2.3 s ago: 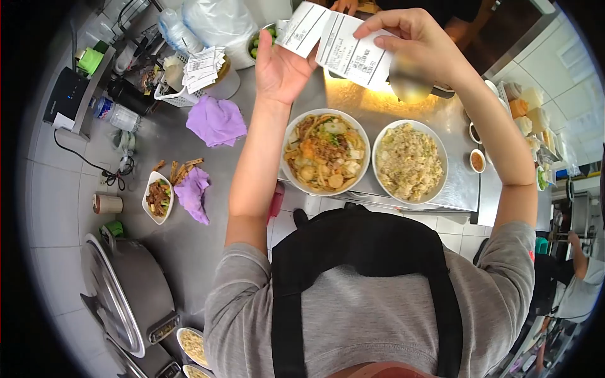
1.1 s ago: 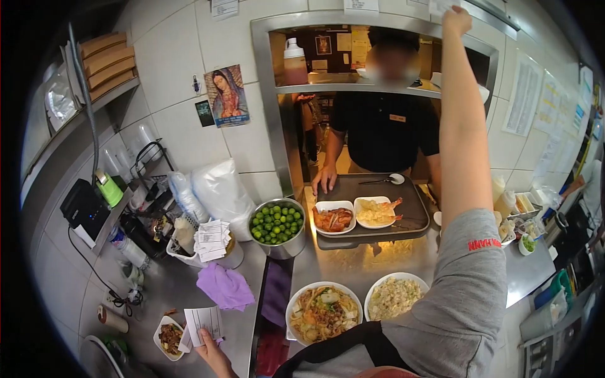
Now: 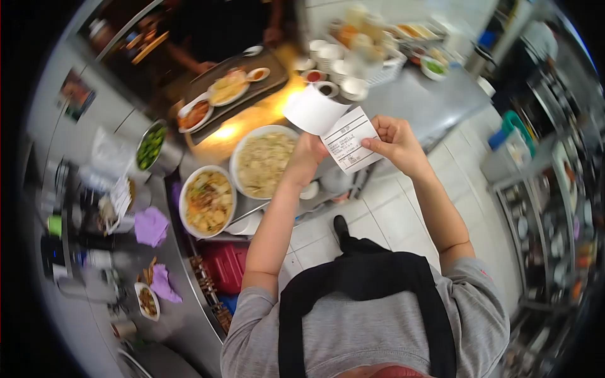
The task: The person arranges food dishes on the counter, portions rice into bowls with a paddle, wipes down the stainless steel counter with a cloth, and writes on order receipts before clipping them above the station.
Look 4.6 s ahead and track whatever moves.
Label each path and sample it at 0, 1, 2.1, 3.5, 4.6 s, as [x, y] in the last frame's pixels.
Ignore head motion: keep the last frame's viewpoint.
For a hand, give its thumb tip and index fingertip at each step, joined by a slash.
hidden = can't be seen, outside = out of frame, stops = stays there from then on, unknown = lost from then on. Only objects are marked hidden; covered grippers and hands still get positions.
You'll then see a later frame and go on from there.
white order receipt: [352, 140] [568, 175] hidden hidden hidden
white order receipt: [313, 111] [558, 162] [587, 196] hidden hidden
left hand: [333, 140]/[341, 124] [558, 158]/[556, 162] [588, 195]/[586, 197] unknown
right hand: [362, 143]/[362, 139] [572, 186]/[570, 181] [598, 192]/[598, 190] unknown

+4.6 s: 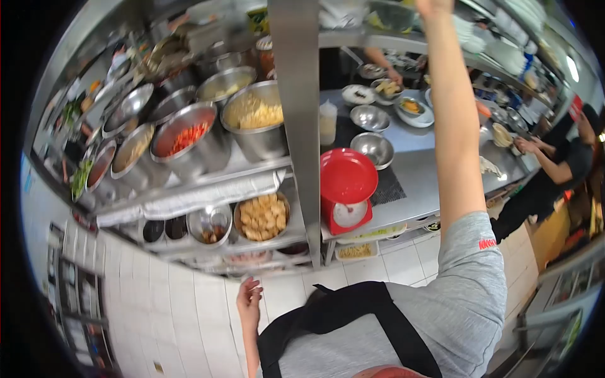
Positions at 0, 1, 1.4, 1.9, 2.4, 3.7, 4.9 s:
left hand: [257, 290]/[253, 279] outside outside unknown
right hand: outside [171, 362]/[169, 359] [127, 356]/[128, 357] unknown

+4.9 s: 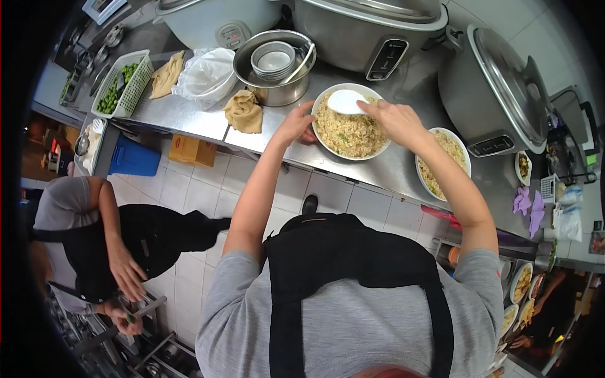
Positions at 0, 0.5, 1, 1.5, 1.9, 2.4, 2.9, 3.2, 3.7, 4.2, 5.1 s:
white rice paddle: [350, 103] [366, 103] [341, 118] [393, 111] [438, 127] [447, 159] [446, 113] [278, 62] [294, 63] stops
white bowl of fried rice: [352, 122] [352, 121] [353, 121] [355, 121] [358, 120] [358, 120] [358, 120] [358, 120] [358, 120] [361, 121] [501, 187]
white bowl of fried rice: [444, 163] [444, 163] [444, 163] [444, 163] [444, 163] [444, 163] [444, 163] [444, 163] [444, 163] [448, 166] [521, 220]
left hand: [315, 118]/[315, 103] [315, 114]/[316, 99] [317, 105]/[319, 98] [320, 111]/[320, 101] [316, 121]/[315, 109] [411, 185]/[416, 177] [503, 275]/[510, 247] [454, 301]/[474, 286] [270, 139]/[274, 139] [333, 137]/[333, 134] [496, 196]/[493, 183]
right hand: [384, 120]/[364, 105] [391, 121]/[377, 106] [367, 127]/[359, 126] [401, 125]/[395, 114] [443, 169]/[446, 147] [458, 190]/[457, 170] [455, 153]/[454, 132] [313, 78]/[301, 67] [461, 80]/[450, 78] [463, 196]/[474, 185] [524, 240]/[526, 233]

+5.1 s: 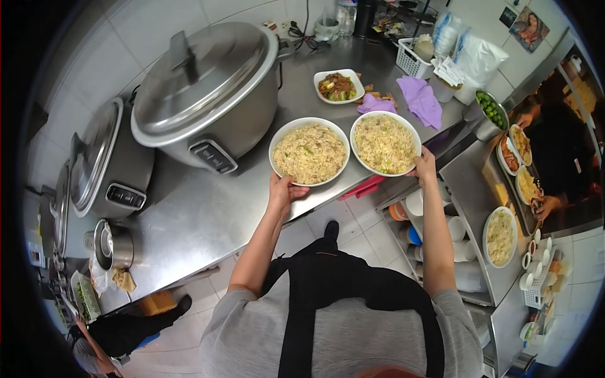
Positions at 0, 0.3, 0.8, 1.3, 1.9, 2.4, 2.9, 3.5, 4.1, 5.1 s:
white bowl of fried rice: [309, 152] [313, 120] [317, 107] stops
white bowl of fried rice: [386, 144] [393, 127] [382, 126] stops
small purple cloth: [375, 104] [375, 104] [375, 104] [375, 104] [383, 93] [415, 39] [255, 337] [213, 370] [201, 352] [193, 322]
crumpled tan cloth: [123, 280] [123, 280] [123, 280] [123, 280] [123, 280] [123, 280] [123, 280] [119, 282] [164, 271] [190, 175]
left hand: [291, 179]/[284, 166] [303, 143]/[294, 136] [311, 160]/[323, 163] [318, 230]/[320, 221] [321, 259]/[317, 245] [275, 289]/[267, 277] [239, 340]/[240, 334] outside/[205, 376] [186, 358]/[191, 355] [176, 327]/[183, 321]
right hand: [415, 157]/[413, 146] [416, 147]/[417, 135] [391, 81]/[390, 74] [352, 80]/[350, 68] [380, 69]/[381, 62] [435, 42]/[433, 34] [227, 335]/[217, 336] [119, 295]/[117, 292] [135, 264]/[136, 265] [163, 156]/[177, 145]

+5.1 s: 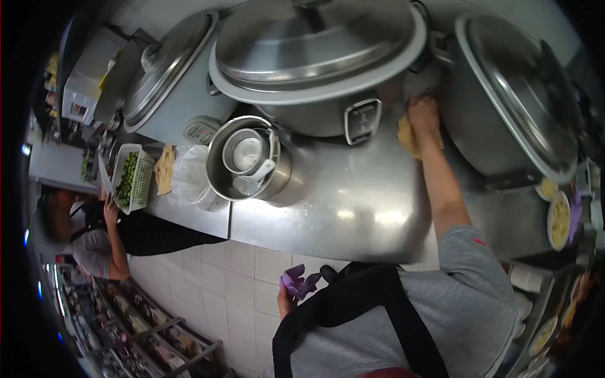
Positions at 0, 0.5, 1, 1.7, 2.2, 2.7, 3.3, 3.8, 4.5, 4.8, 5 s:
small purple cloth: [299, 282] [285, 304] [283, 312] [273, 331] [266, 327] [301, 284] [317, 300] [313, 313] [302, 310] [293, 301] [285, 313]
crumpled tan cloth: [414, 134] [402, 140] [389, 146] [240, 218] [360, 258] [424, 85] [436, 98] [537, 215] [324, 211] [253, 240] [250, 239]
left hand: [281, 285]/[292, 279] [271, 309]/[278, 301] [265, 318]/[273, 312] [259, 342]/[266, 333] [252, 330]/[262, 324] [276, 292]/[286, 284] [303, 302]/[314, 293] [300, 320]/[307, 313] [291, 316]/[296, 311] [278, 311]/[284, 303] [273, 322]/[277, 315]
right hand: [411, 97]/[429, 98] [399, 66]/[406, 58] [368, 118]/[380, 106] [218, 213]/[210, 207] [347, 272]/[350, 257] [418, 96]/[421, 84] [432, 104]/[445, 93] [527, 233]/[534, 219] [315, 242]/[306, 221] [268, 251]/[250, 247] [232, 239]/[215, 227]

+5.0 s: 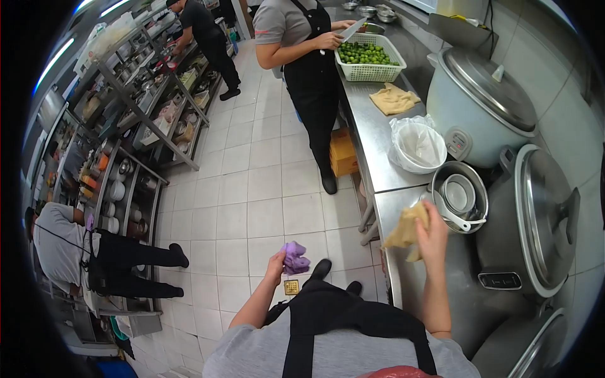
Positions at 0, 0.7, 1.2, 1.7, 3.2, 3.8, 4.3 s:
small purple cloth: [295, 258] [273, 230] [308, 214] [306, 228] [286, 236] [270, 237] [270, 237]
crumpled tan cloth: [407, 230] [390, 195] [417, 274] [422, 259] [357, 199] [401, 183] [401, 182]
left hand: [285, 250]/[292, 252] [275, 222]/[273, 228] [310, 213]/[306, 214] [305, 227]/[300, 227] [290, 232]/[286, 232] [270, 231]/[268, 235] [270, 233]/[268, 238]
right hand: [418, 221]/[424, 202] [375, 205]/[388, 187] [402, 279]/[421, 270] [411, 266]/[419, 256] [364, 217]/[363, 202] [378, 197]/[401, 181] [383, 197]/[401, 182]

